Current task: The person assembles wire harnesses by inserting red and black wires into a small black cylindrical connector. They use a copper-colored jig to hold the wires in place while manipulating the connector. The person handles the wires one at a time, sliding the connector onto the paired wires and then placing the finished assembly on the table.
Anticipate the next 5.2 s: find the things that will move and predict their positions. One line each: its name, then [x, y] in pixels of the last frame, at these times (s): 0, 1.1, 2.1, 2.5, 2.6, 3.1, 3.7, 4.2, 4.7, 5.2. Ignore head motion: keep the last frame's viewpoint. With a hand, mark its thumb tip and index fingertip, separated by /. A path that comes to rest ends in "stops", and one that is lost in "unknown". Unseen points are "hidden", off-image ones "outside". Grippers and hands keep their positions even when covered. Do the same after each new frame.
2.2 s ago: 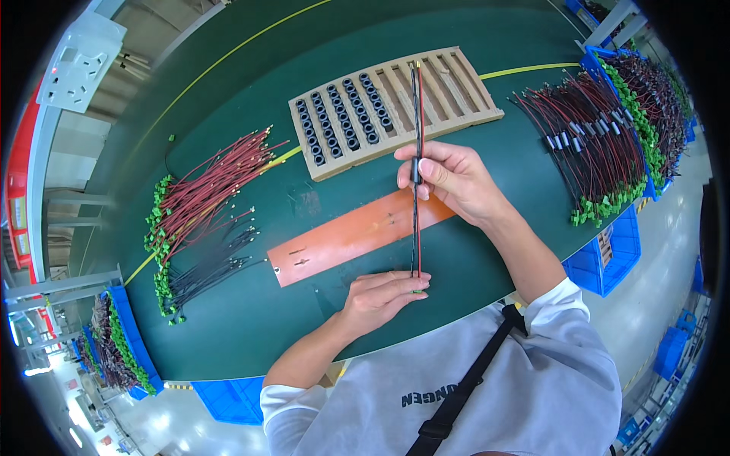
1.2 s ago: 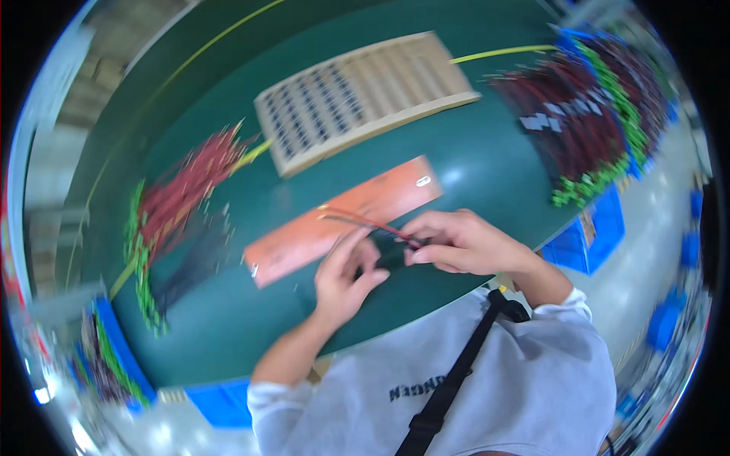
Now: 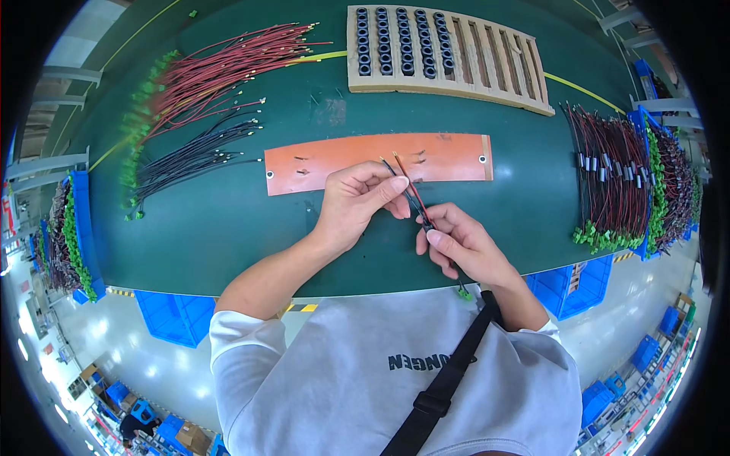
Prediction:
red and black wire harness with black cylinder: [429, 227] [430, 229] [492, 252] [616, 183] [610, 181] hidden hidden hidden hidden hidden
small black cylindrical connector: [449, 71] [449, 71] [449, 71] [449, 71] [449, 71] [449, 71] [451, 64] [469, 53] [463, 54] [460, 54]
red wire with green plug: hidden hidden hidden hidden hidden hidden hidden hidden [132, 90] [63, 109]
left hand: [399, 181]/[403, 186] [398, 176]/[406, 190] [383, 186]/[404, 192] [418, 236]/[423, 235] [418, 235]/[423, 234] [428, 236]/[433, 234] [293, 157]/[294, 150] [192, 105]/[192, 102] [132, 87]/[133, 84] [69, 101]/[68, 93]
right hand: [434, 229]/[419, 223] [423, 232]/[422, 230] [507, 256]/[499, 252] [616, 183]/[620, 190] [610, 184]/[615, 191] [580, 157]/[589, 153] [452, 63]/[461, 60] [479, 49]/[474, 50] stops

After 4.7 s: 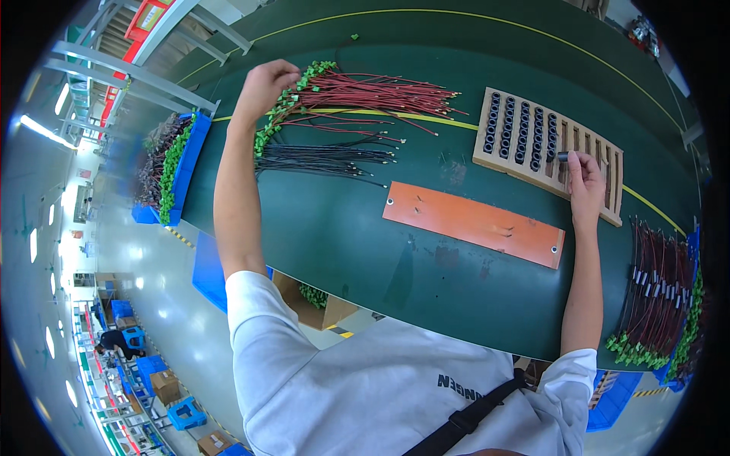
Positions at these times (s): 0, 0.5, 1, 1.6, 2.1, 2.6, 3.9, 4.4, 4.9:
small black cylindrical connector: [563, 156] [561, 156] [559, 157] [559, 158] [560, 158] [560, 158] [543, 244] [559, 230] [557, 221]
red wire with green plug: [294, 78] [232, 57] [291, 157] [299, 151] [231, 119] [235, 115] [497, 250] [499, 246] [484, 241]
black wire with green plug: hidden hidden hidden [310, 153] [234, 118] [238, 114] [498, 251] [500, 247] [489, 243]
left hand: [296, 75]/[296, 73] [240, 54]/[241, 47] [301, 163]/[303, 156] [308, 154]/[310, 150] [238, 121]/[239, 114] [236, 115]/[241, 110] [492, 250]/[488, 266] [493, 248]/[494, 263] [495, 240]/[495, 256]
right hand: [574, 155]/[570, 154] [573, 155]/[569, 153] [568, 156]/[567, 154] [568, 157]/[566, 154] [568, 157]/[567, 155] [568, 156]/[566, 154] [524, 225]/[510, 234] [541, 220]/[547, 198] [557, 214]/[546, 194]

